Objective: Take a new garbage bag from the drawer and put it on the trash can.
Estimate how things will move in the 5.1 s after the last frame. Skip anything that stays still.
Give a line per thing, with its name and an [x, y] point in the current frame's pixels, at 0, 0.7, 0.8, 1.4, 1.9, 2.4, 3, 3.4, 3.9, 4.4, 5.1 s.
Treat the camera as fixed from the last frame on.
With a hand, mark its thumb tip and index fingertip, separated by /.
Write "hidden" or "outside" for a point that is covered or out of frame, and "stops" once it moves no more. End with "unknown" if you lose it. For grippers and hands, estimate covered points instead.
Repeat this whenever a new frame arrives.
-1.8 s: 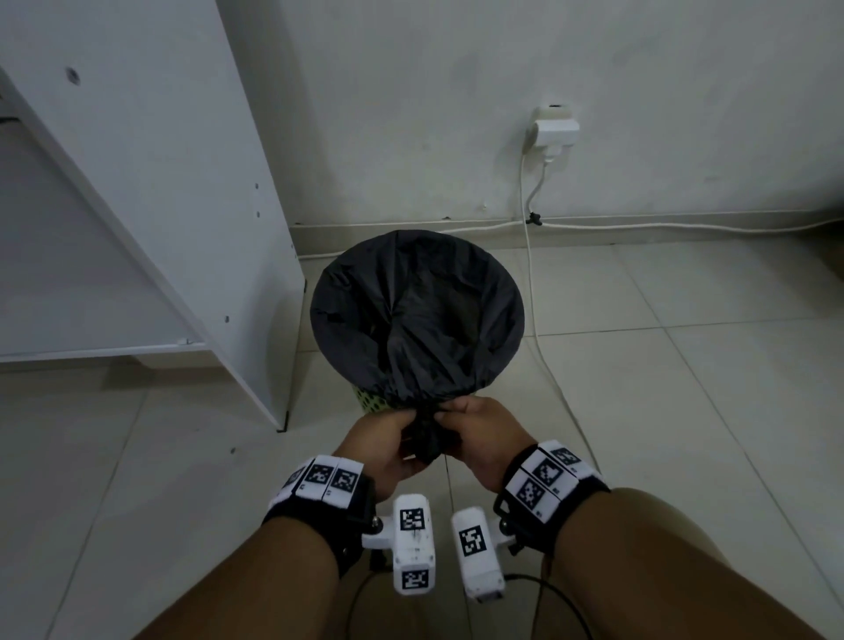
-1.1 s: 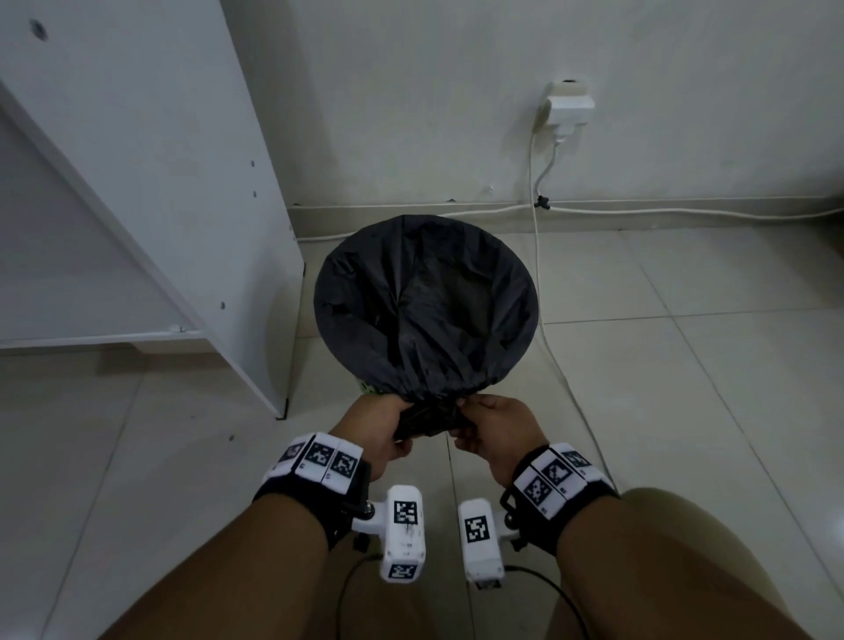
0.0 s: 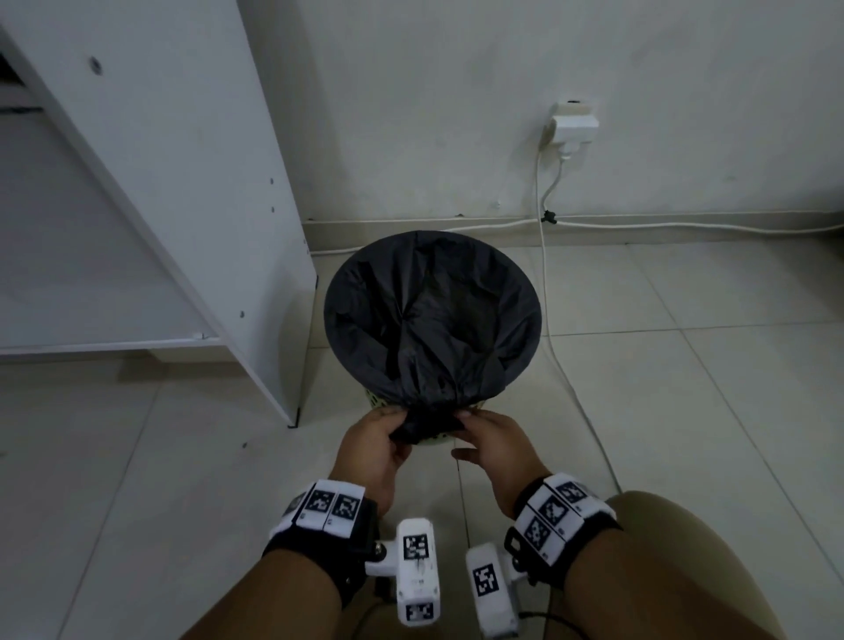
black garbage bag: [433, 321] [439, 319] [440, 319] [435, 320] [434, 320] [436, 320] [435, 320] [451, 322] [447, 321] [440, 320] [431, 318]
green perforated trash can: [431, 337] [438, 335] [438, 334] [435, 336] [433, 336] [435, 336] [435, 336] [449, 339] [445, 337] [439, 335] [431, 333]
left hand: [400, 417]/[410, 410] [420, 406]/[432, 412] [428, 403]/[437, 419] [415, 412]/[421, 413] [412, 414]/[417, 422] [422, 428]/[439, 430] [419, 418]/[419, 417] [393, 421]/[400, 421] [441, 419]/[445, 419] [429, 425]/[429, 408] [405, 410]/[407, 407]
right hand: [461, 414]/[446, 413] [439, 415]/[432, 426] [444, 415]/[434, 424] [460, 417]/[452, 416] [446, 429]/[433, 429] [430, 419]/[420, 429] [449, 417]/[445, 425] [477, 419]/[473, 424] [467, 416]/[462, 419] [456, 416]/[456, 418] [451, 414]/[449, 416]

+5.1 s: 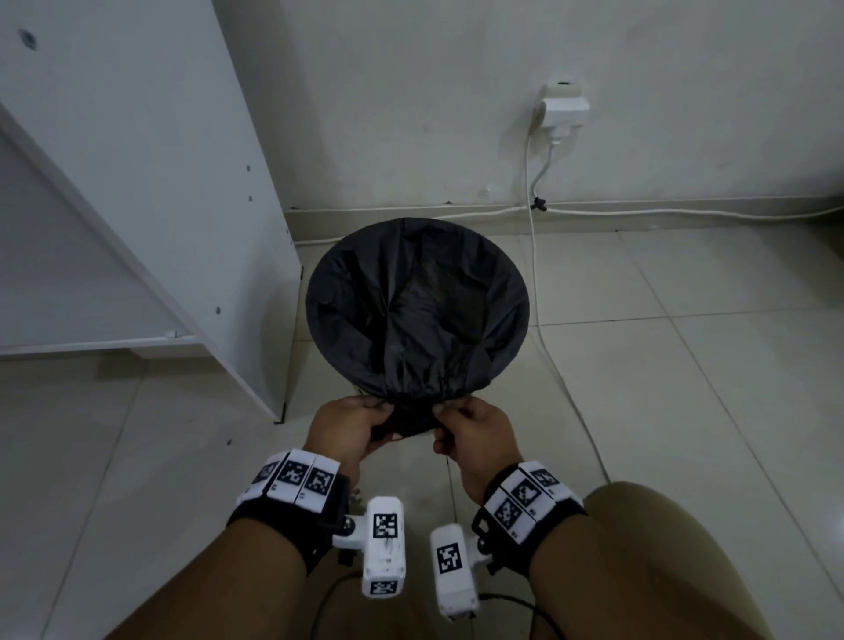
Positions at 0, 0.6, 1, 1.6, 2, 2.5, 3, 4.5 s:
left hand: [390, 407]/[392, 403] [404, 420]/[423, 419] [402, 401]/[404, 416] [403, 417]/[410, 416] [412, 415]/[415, 422] [404, 408]/[400, 421] [372, 404]/[358, 389] [358, 346]/[360, 358]
right hand: [438, 410]/[436, 412] [406, 402]/[397, 422] [418, 403]/[403, 412] [423, 415]/[421, 420] [425, 417]/[415, 430] [421, 427]/[407, 423] [445, 389]/[455, 368] [434, 390]/[441, 386]

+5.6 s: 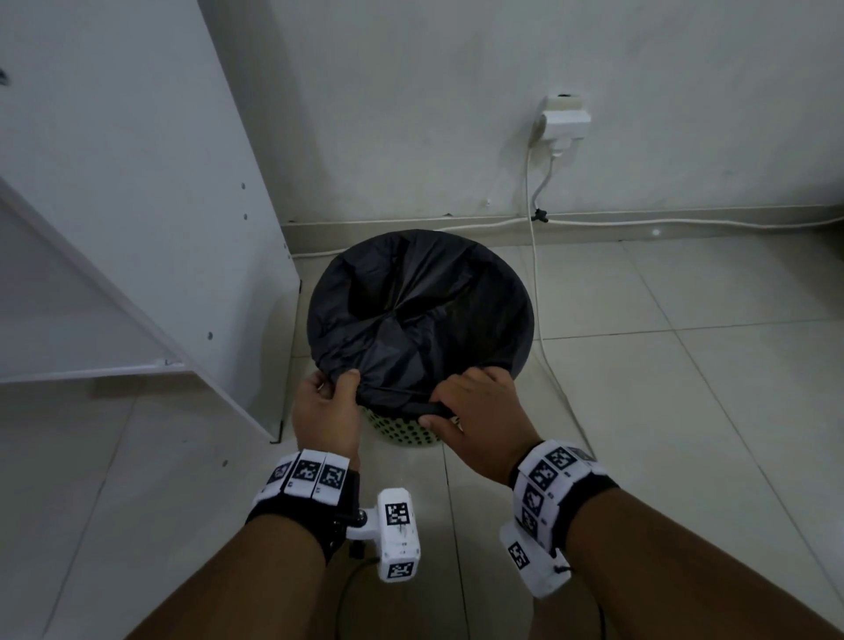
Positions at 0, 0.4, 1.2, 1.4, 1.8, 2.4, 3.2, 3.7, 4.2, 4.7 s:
black garbage bag: [421, 322] [419, 321] [420, 322] [419, 321] [419, 321] [420, 321] [422, 352] [407, 347] [412, 335] [404, 333]
green perforated trash can: [419, 339] [417, 339] [418, 339] [418, 339] [418, 338] [418, 338] [422, 365] [407, 362] [412, 354] [404, 351]
left hand: [349, 369]/[341, 363] [354, 366]/[352, 366] [350, 364]/[347, 367] [356, 363]/[348, 360] [352, 366]/[344, 362] [346, 366]/[316, 365] [329, 348]/[314, 349] [363, 390]/[359, 395] [356, 384]/[358, 382] [360, 386]/[361, 379]
right hand: [424, 416]/[439, 412] [423, 413]/[441, 409] [423, 415]/[439, 411] [423, 412]/[439, 409] [422, 411]/[439, 407] [421, 413]/[438, 409] [521, 356]/[503, 374] [494, 373]/[486, 386] [491, 376]/[483, 386] [473, 392]/[471, 387]

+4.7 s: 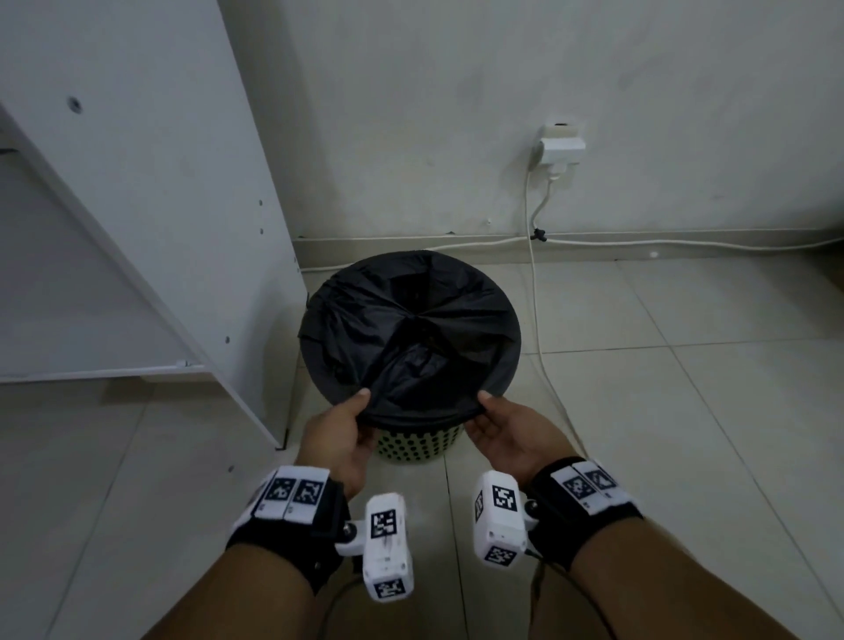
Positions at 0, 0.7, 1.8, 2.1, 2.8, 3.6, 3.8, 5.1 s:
black garbage bag: [410, 340] [404, 334] [403, 338] [402, 337] [401, 332] [401, 329] [403, 328] [429, 402]
green perforated trash can: [410, 358] [404, 353] [403, 355] [402, 354] [402, 351] [402, 346] [404, 344] [429, 405]
left hand: [368, 390]/[368, 384] [369, 383]/[372, 382] [374, 403]/[377, 403] [366, 396]/[367, 394] [362, 380]/[363, 381] [382, 385]/[378, 383] [386, 392]/[381, 388] [329, 362]/[329, 340]
right hand: [475, 397]/[473, 393] [454, 402]/[450, 397] [451, 394]/[449, 401] [457, 393]/[457, 391] [460, 389]/[458, 385] [461, 384]/[462, 376] [465, 383]/[467, 378] [525, 379]/[522, 365]

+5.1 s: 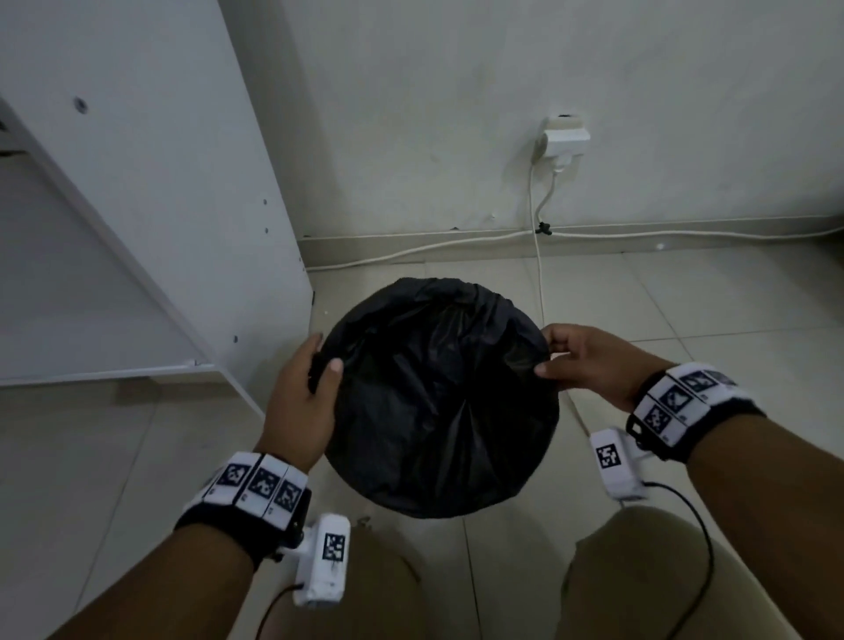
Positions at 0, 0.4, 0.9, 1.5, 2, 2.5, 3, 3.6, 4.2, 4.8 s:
black garbage bag: [438, 397] [441, 394] [433, 407] [429, 417] [424, 404] [446, 427] [456, 443] [417, 393] [384, 400] [378, 400]
green perforated trash can: [438, 400] [441, 397] [423, 400] [418, 402] [418, 397] [432, 414] [441, 428] [417, 394] [388, 398] [385, 391]
left hand: [337, 359]/[337, 337] [329, 374]/[345, 375] [313, 397]/[334, 388] [293, 389]/[317, 380] [297, 381]/[316, 378] [314, 394]/[331, 383] [321, 410]/[342, 403] [293, 357]/[316, 353] [442, 396]/[435, 397] [444, 380]/[418, 371]
right hand: [533, 372]/[531, 358] [542, 305]/[547, 312] [429, 324]/[405, 326] [380, 352]/[364, 365] [403, 353]/[407, 374] [409, 397]/[419, 408] [420, 353]/[439, 348] [522, 353]/[529, 354] [502, 371]/[501, 364] [506, 365]/[503, 362]

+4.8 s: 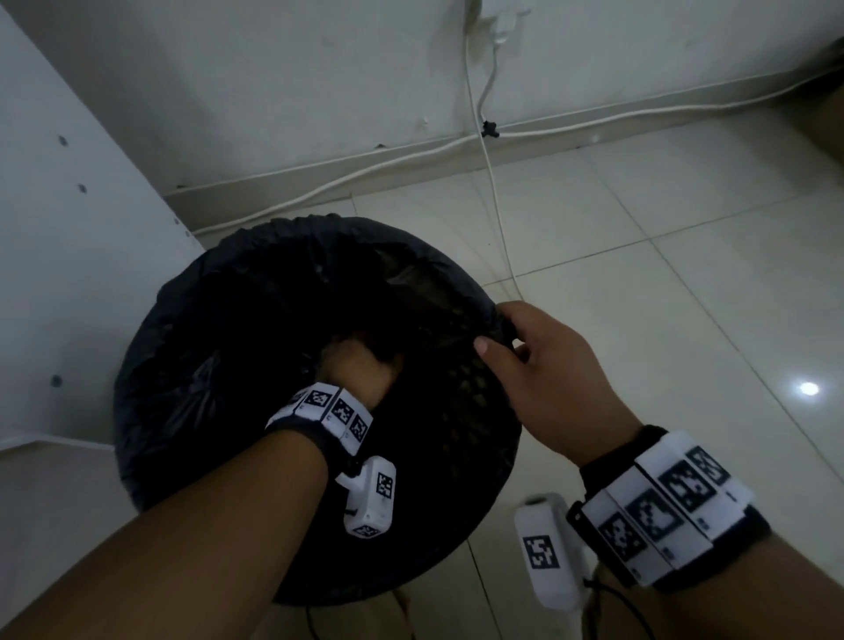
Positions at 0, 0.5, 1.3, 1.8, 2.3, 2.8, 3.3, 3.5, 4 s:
black garbage bag: [316, 406] [308, 413] [347, 390] [361, 417] [390, 439] [381, 420] [319, 361] [317, 372] [319, 376]
green perforated trash can: [316, 409] [309, 413] [347, 392] [352, 424] [363, 448] [359, 430] [319, 364] [317, 377] [326, 390]
left hand: [401, 352]/[368, 344] [410, 371]/[362, 322] [152, 410]/[114, 393] [169, 460]/[195, 412] [187, 479]/[199, 418] [189, 462]/[207, 416] [136, 401]/[181, 417] [145, 415]/[186, 426] [172, 473]/[184, 440]
right hand: [482, 335]/[477, 331] [477, 333]/[471, 326] [487, 312]/[482, 304] [322, 377]/[344, 409] [357, 359]/[343, 375] [318, 304]/[339, 319] [481, 340]/[516, 310] [466, 390]/[475, 360] [460, 372]/[470, 343]

